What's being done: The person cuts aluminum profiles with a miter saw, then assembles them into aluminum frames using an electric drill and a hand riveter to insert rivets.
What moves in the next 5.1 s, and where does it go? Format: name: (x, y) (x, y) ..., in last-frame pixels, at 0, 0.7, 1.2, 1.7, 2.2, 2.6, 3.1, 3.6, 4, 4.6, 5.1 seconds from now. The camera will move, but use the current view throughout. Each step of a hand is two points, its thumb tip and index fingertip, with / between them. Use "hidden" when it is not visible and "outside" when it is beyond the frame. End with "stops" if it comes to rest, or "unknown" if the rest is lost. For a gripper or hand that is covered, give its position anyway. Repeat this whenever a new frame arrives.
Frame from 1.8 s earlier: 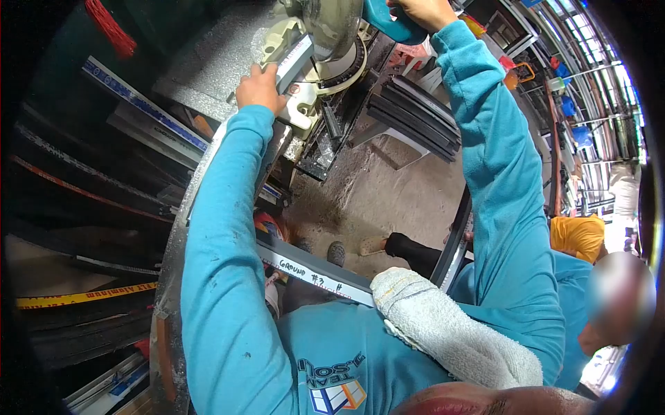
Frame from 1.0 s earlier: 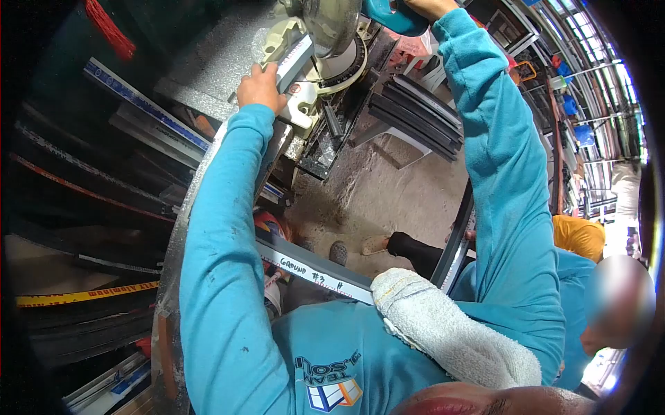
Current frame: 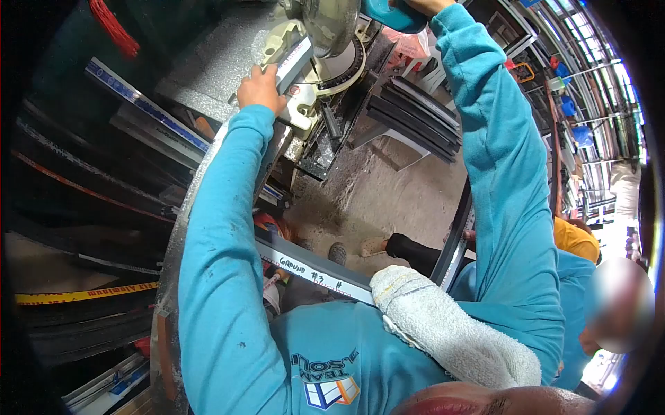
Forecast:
three-sided dark aluminum frame: (319, 272) (318, 273) (319, 272) (318, 272) (317, 267) (326, 270) (343, 285) (357, 308) (401, 339) (436, 330) (440, 299)
miter saw with teal handle: (335, 23) (335, 30) (338, 37) (331, 34) outside outside stops
left hand: (279, 96)/(275, 70) (279, 97)/(275, 70) (279, 97)/(274, 68) (280, 96)/(275, 69) (280, 98)/(274, 72) (280, 98)/(274, 72) (283, 108)/(261, 78) (262, 134)/(233, 113) (230, 214)/(198, 203) (342, 168)/(329, 157) (393, 157)/(383, 147)
right hand: outside outside (389, 22)/outside (382, 37)/outside (451, 11)/outside (448, 285)/(457, 278) (426, 281)/(424, 281) (430, 299)/(432, 289) (467, 326)/(467, 299) (470, 390)/(496, 371) (432, 367)/(450, 356)

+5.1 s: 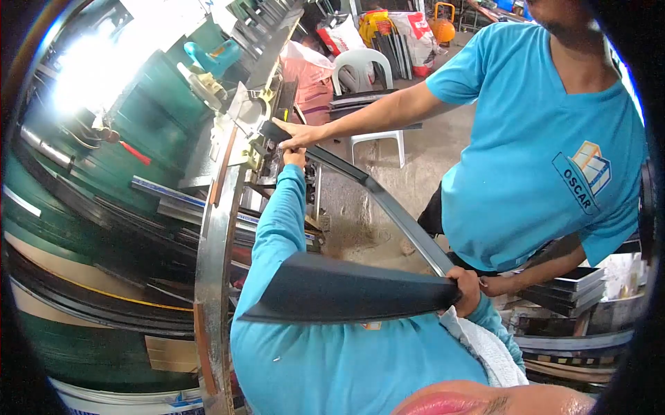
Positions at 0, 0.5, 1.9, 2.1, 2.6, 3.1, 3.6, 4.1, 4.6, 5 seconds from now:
three-sided dark aluminum frame: (405, 223) (393, 227) (300, 223) (299, 227) (307, 220) (308, 218) (270, 288) (273, 288) (303, 262) (306, 247)
left hand: (304, 144)/(299, 143) (305, 154)/(302, 156) (227, 158)/(224, 143) (230, 158)/(222, 144) (231, 155)/(221, 146) (228, 157)/(216, 147) (229, 157)/(217, 147) (230, 156)/(218, 146) (232, 154)/(220, 144) (228, 151)/(221, 143)
right hand: (439, 306)/(446, 279) (434, 296)/(445, 269) (376, 166)/(366, 171) (376, 171)/(365, 176) (381, 177)/(370, 188) (393, 174)/(371, 183) (399, 170)/(380, 181) (404, 168)/(393, 171) (388, 156)/(393, 139) (373, 161)/(385, 141)

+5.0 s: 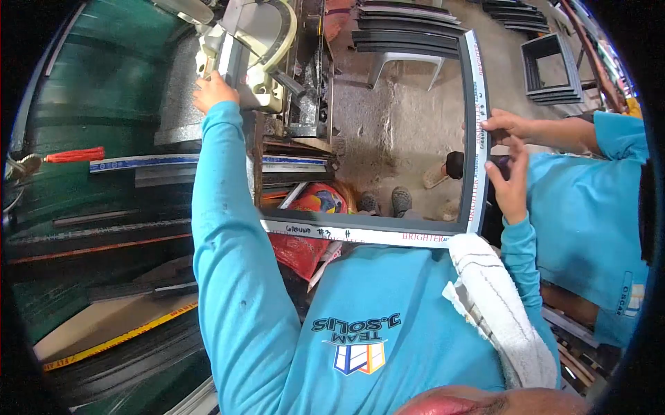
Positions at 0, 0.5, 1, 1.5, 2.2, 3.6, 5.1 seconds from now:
three-sided dark aluminum frame: (359, 228) (363, 231) (363, 240) (365, 225) (365, 249) (611, 148) hidden
short aluminum profile offcut: hidden hidden hidden (222, 84) (174, 124) hidden hidden
left hand: (228, 89)/(215, 78) (233, 93)/(216, 79) (255, 75)/(236, 65) (225, 110)/(210, 103) (182, 139)/(174, 137) (523, 67)/(520, 62) (632, 218)/(631, 216)
right hand: (487, 165)/(502, 138) (471, 168)/(464, 168) (506, 191)/(493, 176) (537, 241)/(527, 207) (454, 313)/(484, 277) (590, 144)/(604, 159) unknown

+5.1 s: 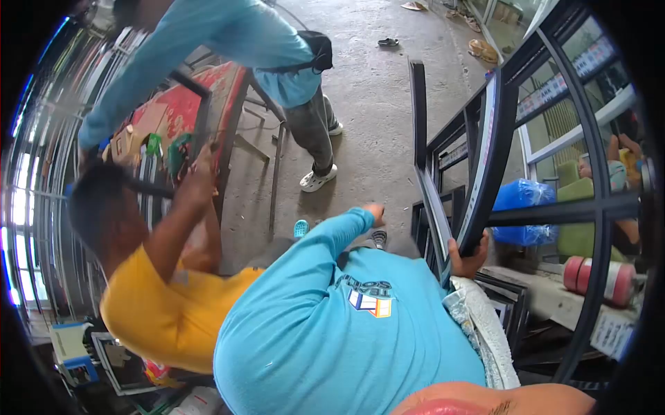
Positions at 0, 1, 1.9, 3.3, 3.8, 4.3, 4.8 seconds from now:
three-sided dark aluminum frame: (434, 213) outside outside hidden hidden hidden outside
left hand: (384, 225)/(380, 215) outside outside unknown
right hand: (451, 242)/(474, 228) outside outside unknown

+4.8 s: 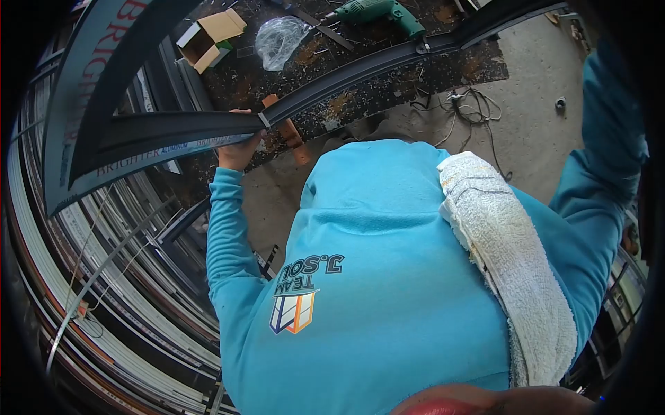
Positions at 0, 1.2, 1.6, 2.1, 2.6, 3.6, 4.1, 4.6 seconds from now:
three-sided dark aluminum frame: (114, 41) (135, 17) (127, 20) (153, 18) (167, 8) outside outside outside
left hand: (261, 131)/(251, 113) (275, 127)/(262, 110) (274, 126)/(260, 109) stops

